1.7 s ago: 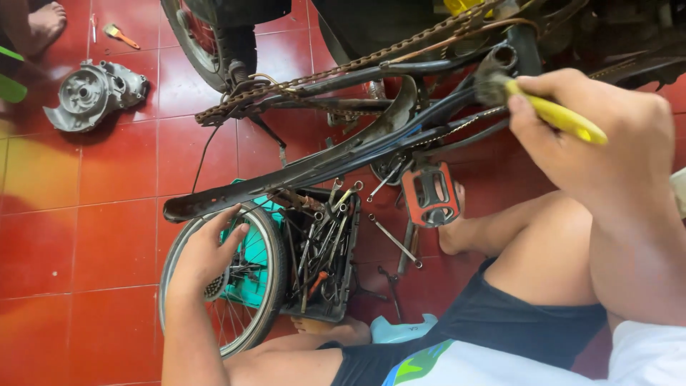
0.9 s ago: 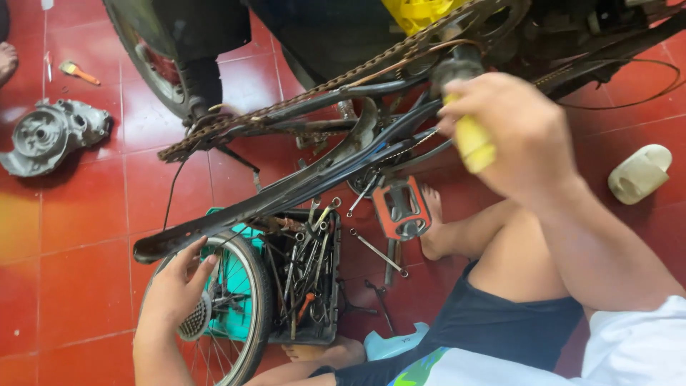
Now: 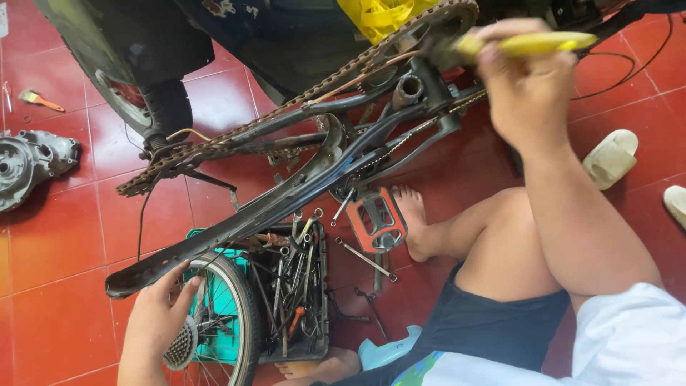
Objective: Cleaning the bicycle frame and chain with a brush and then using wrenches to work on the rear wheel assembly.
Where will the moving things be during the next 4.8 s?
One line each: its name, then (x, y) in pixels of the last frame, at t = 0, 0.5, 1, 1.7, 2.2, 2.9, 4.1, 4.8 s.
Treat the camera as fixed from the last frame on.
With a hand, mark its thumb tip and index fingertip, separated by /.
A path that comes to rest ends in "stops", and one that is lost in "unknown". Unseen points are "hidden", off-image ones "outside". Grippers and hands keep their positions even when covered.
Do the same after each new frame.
yellow-handled paintbrush: (506, 46) (630, 31) (601, 8) (526, 58) (471, 99) (558, 64) (394, 149) (461, 90)
right hand: (482, 48)/(486, 37) (595, 14)/(603, 1) (566, 3)/(572, 6) (498, 59)/(517, 48) (434, 95)/(438, 93) (520, 52)/(538, 47) (381, 165)/(376, 154) (425, 85)/(420, 87)

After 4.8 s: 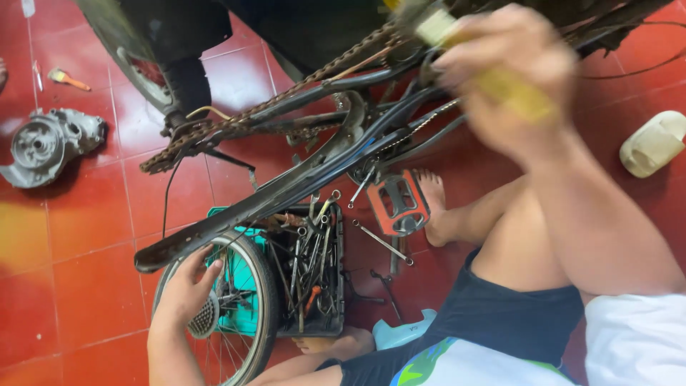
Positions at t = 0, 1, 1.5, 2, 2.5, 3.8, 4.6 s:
yellow-handled paintbrush: (482, 66) (347, 160) (334, 169) (314, 131) (295, 138) (380, 82) (470, 26)
left hand: (217, 265)/(209, 249) (216, 263)/(205, 242) (214, 260)/(206, 243) (214, 259)/(206, 242) (218, 258)/(210, 242) (216, 259)/(208, 242) (198, 260)/(197, 253)
right hand: (445, 61)/(440, 63) (338, 168)/(324, 153) (319, 173)/(311, 171) (302, 137)/(293, 138) (288, 144)/(279, 140) (363, 91)/(350, 81) (433, 39)/(439, 26)

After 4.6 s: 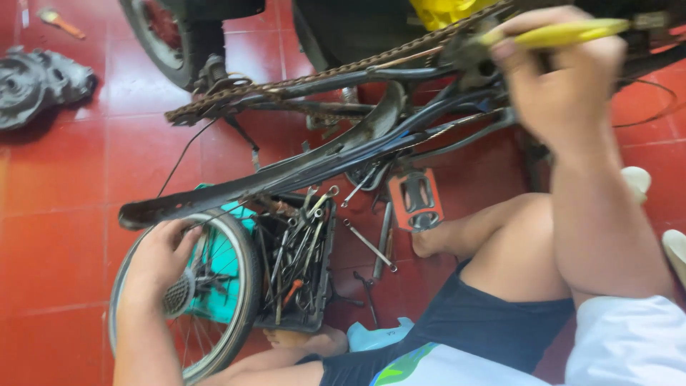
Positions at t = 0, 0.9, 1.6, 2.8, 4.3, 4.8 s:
yellow-handled paintbrush: (536, 38) (459, 105) (357, 84) (439, 87) hidden hidden
left hand: (193, 233)/(192, 226) (177, 228)/(163, 204) (162, 228)/(150, 203) (189, 227)/(180, 202) (338, 275)/(340, 251) (362, 299)/(352, 296)
right hand: (495, 44)/(506, 32) (435, 113)/(436, 97) (347, 109)/(348, 97) (413, 91)/(416, 74) unknown

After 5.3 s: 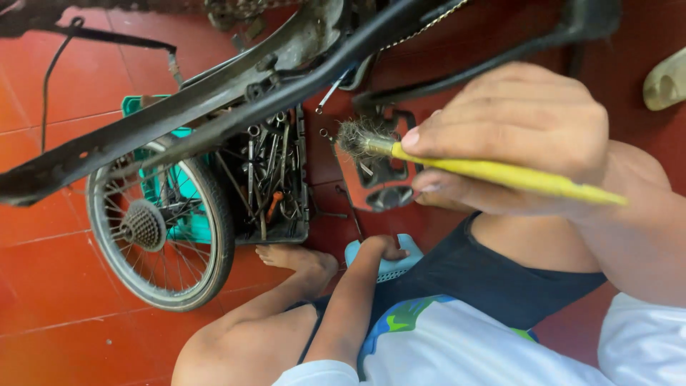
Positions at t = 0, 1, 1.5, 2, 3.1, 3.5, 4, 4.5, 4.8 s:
yellow-handled paintbrush: (477, 167) (438, 114) (317, 168) (259, 204) (265, 221) (241, 237) (220, 241) (188, 245) (201, 235)
light blue plastic stool: (386, 259) (398, 270) stops
left hand: (406, 251)/(390, 251) (354, 194)/(349, 166) (225, 130)/(193, 100) (218, 138)/(199, 113) (191, 152)/(162, 127) (133, 169)/(112, 144) (122, 175)/(102, 151) (117, 175)/(109, 157) (118, 179)/(106, 161)
right hand: (409, 189)/(412, 146) (405, 109)/(398, 97) (306, 170)/(294, 162) (258, 197)/(232, 197) (238, 211)/(210, 228) (239, 239)/(201, 249) (218, 232)/(182, 247) (191, 245)/(166, 262) (198, 234)/(174, 252)

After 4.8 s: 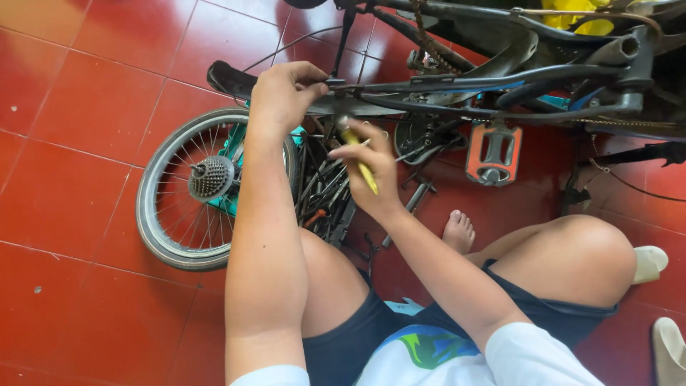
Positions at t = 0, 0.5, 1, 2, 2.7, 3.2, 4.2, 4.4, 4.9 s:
yellow-handled paintbrush: (357, 153) (400, 149) (407, 157) (567, 134) (624, 106) (610, 111) (537, 137) (526, 132) (681, 115)
right hand: (347, 154)/(336, 153) (379, 153)/(370, 152) (394, 151)/(385, 154) (552, 130)/(550, 116) (602, 115)/(605, 101) (586, 117)/(589, 103) (520, 139)/(517, 124) (515, 130)/(510, 124) (667, 122)/(669, 107)

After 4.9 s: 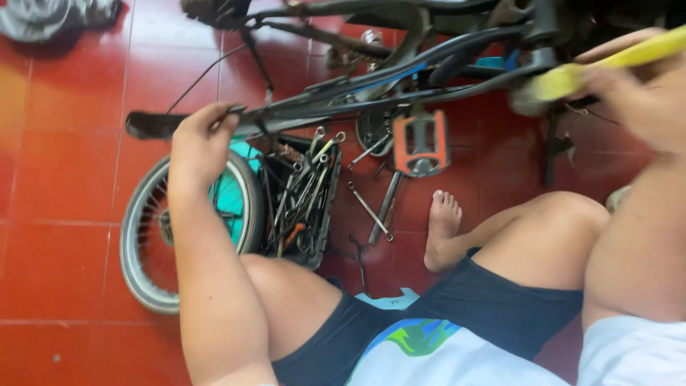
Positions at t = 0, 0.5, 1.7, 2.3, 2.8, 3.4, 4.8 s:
yellow-handled paintbrush: (600, 66) (351, 31) hidden (185, 108) (169, 115) (150, 119) (192, 135)
left hand: (231, 125)/(233, 110) (223, 123)/(226, 107) (210, 124)/(218, 113) (218, 116)/(226, 121) (87, 107)/(74, 100) (92, 126)/(86, 119) (97, 136)/(88, 133)
right hand: (587, 77)/(587, 59) (342, 47)/(340, 32) (280, 122)/(286, 120) (198, 117)/(179, 112) (188, 119)/(168, 125) (164, 126)/(149, 125) (201, 139)/(193, 140)

